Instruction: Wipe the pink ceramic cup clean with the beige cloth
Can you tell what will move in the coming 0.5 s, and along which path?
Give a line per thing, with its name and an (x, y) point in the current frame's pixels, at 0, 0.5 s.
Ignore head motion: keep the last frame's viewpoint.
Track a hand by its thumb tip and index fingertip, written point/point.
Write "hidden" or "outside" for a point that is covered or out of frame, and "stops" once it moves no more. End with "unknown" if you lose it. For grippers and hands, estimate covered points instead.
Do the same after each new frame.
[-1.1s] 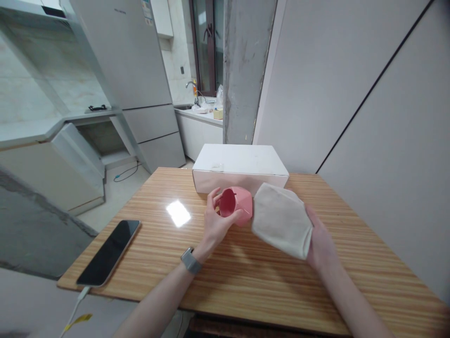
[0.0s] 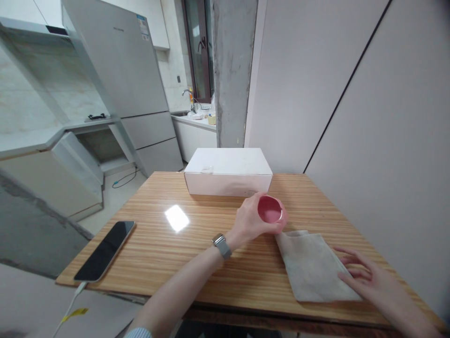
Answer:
pink ceramic cup: (272, 214) (294, 214)
left hand: (282, 227)/(268, 196) (311, 223)/(295, 194)
right hand: (335, 269)/(333, 252) (366, 271)/(362, 270)

